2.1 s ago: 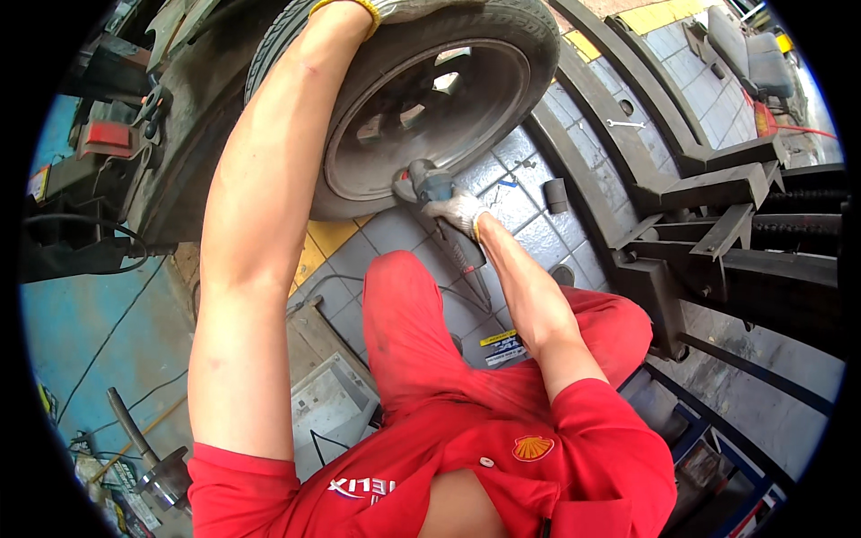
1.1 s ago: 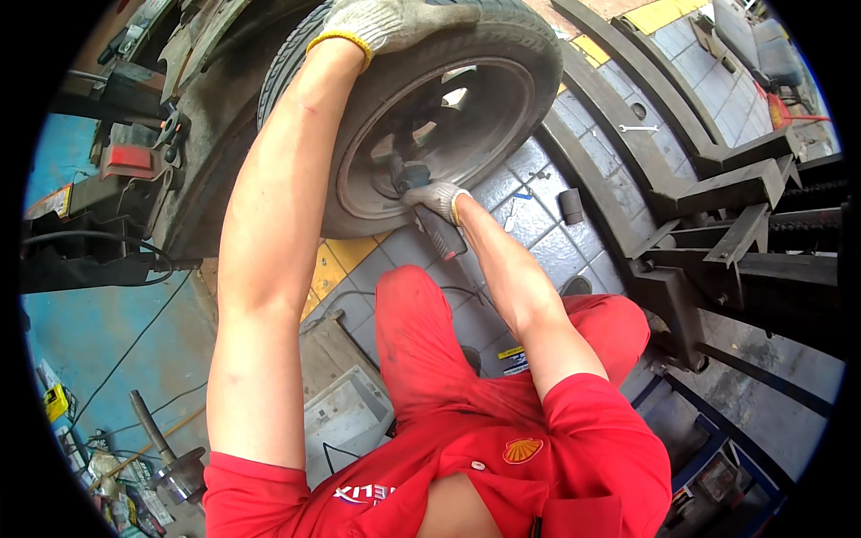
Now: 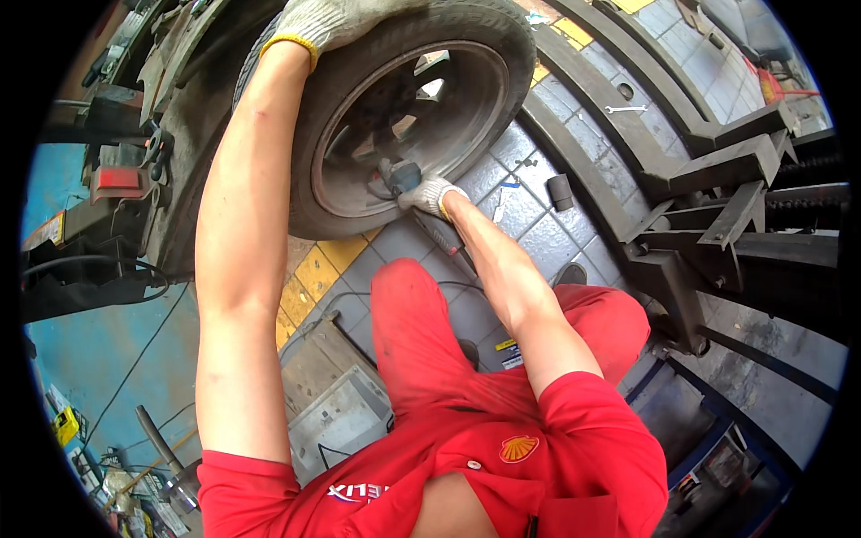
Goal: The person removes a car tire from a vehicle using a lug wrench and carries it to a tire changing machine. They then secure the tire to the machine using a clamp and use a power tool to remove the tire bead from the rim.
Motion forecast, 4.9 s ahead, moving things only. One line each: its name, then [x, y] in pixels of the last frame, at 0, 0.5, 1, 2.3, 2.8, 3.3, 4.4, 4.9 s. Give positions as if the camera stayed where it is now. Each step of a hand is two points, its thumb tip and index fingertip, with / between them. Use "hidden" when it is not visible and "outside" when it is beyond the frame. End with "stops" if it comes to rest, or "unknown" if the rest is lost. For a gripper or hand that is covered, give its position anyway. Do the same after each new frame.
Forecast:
angle grinder: [420, 202] [428, 204] [428, 222] [413, 218] [405, 207] [384, 200] [380, 209] [369, 225]
car wheel with tire: [397, 112] [394, 115] [378, 122] [394, 122] [397, 120] [393, 114] [361, 125] [324, 151]
left hand: outside outside [402, 5]/outside [413, 10]/outside [415, 8]/outside [398, 7]/outside [305, 47]/[273, 22] [234, 116]/[210, 91]
right hand: [404, 204]/[416, 197] [412, 208]/[422, 200] [408, 223]/[414, 211] [392, 219]/[398, 216] [381, 204]/[391, 208] [362, 189]/[369, 198] [356, 207]/[363, 213] [347, 229]/[357, 232]

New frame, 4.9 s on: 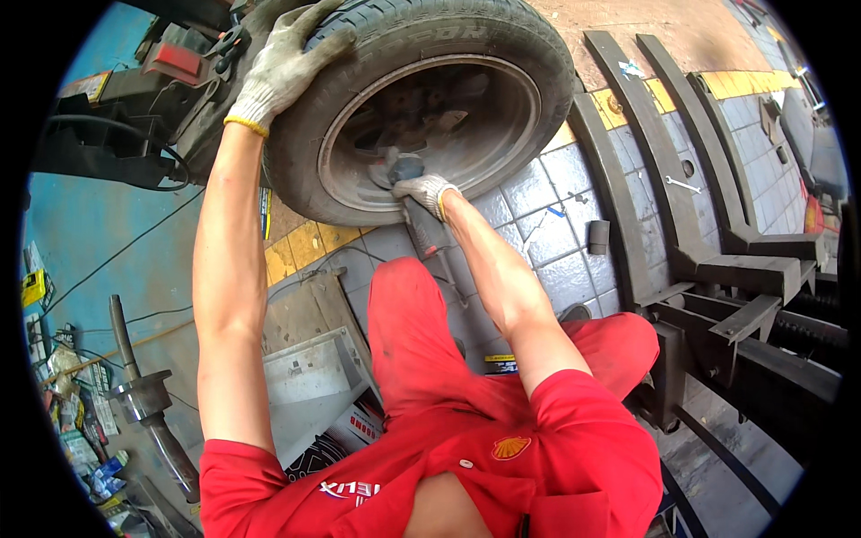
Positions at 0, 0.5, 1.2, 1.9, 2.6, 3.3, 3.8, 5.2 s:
angle grinder: [416, 199] [407, 201] [387, 199] [406, 207] [394, 215] [401, 222] [394, 234] [410, 244]
car wheel with tire: [422, 112] [422, 111] [426, 116] [424, 124] [433, 123] [426, 120] [411, 131] [419, 131]
left hand: [351, 36]/[331, 2] [439, 1]/outside [411, 14]/outside [433, 9]/outside [426, 14]/outside [416, 11]/outside [403, 24]/outside [408, 22]/outside
right hand: [394, 195]/[400, 201] [389, 191]/[395, 200] [370, 184]/[370, 192] [384, 193]/[391, 203] [375, 204]/[380, 215] [386, 216]/[390, 222] [377, 225]/[379, 231] [393, 235]/[398, 233]

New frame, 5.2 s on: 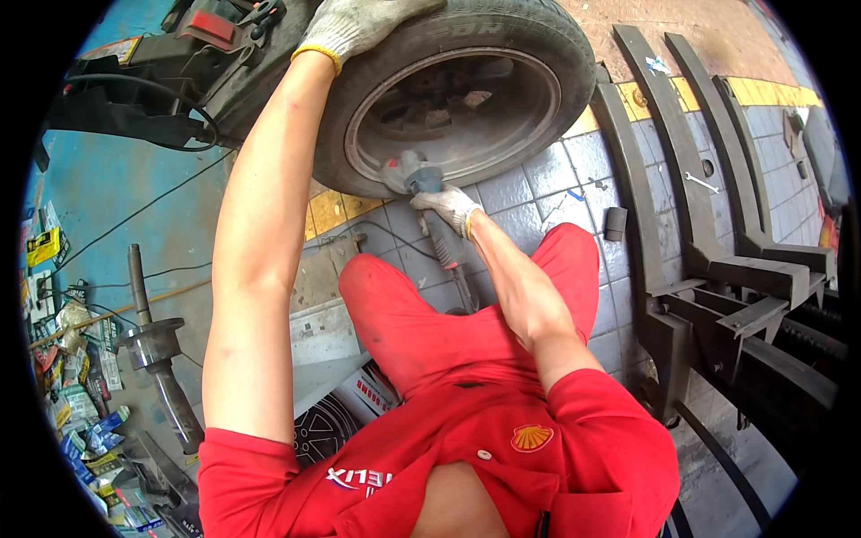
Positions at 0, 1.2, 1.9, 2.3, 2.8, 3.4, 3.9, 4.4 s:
angle grinder: [432, 210] [435, 201] [428, 212] [412, 214] [362, 201] [366, 186] [353, 187] [359, 199]
car wheel with tire: [448, 97] [448, 92] [388, 107] [367, 112] [377, 103] [391, 96] [384, 104] [379, 111]
left hand: outside outside [296, 57]/[285, 31] [305, 35]/[293, 22] [311, 31]/[296, 16] [319, 29]/[306, 11] [317, 37]/[300, 20] [309, 46]/[293, 28]
right hand: [416, 200]/[420, 199] [416, 195]/[423, 197] [408, 208]/[417, 206] [392, 209]/[399, 212] [345, 192]/[351, 201] [346, 172]/[351, 178] [337, 171]/[334, 179] [341, 189]/[345, 196]

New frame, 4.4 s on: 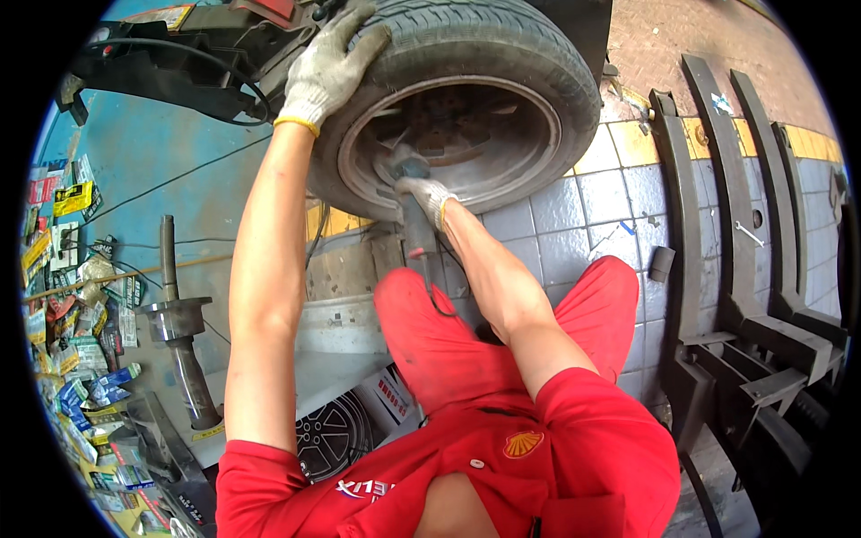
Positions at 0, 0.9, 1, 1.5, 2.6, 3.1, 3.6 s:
angle grinder: [413, 198] [430, 218] [422, 210] [414, 217] [406, 204] [408, 185] [403, 181]
left hand: [383, 33]/[365, 10] [390, 24]/[370, 2] [401, 21]/outside [390, 28]/[369, 6] [391, 22]/[369, 6] [393, 30]/[372, 6] [385, 30]/[369, 7]
right hand: [396, 184]/[399, 191] [417, 208]/[420, 213] [413, 210]/[415, 206] [400, 210]/[406, 212] [392, 197]/[394, 202] [391, 172]/[395, 182] [388, 167]/[393, 177]

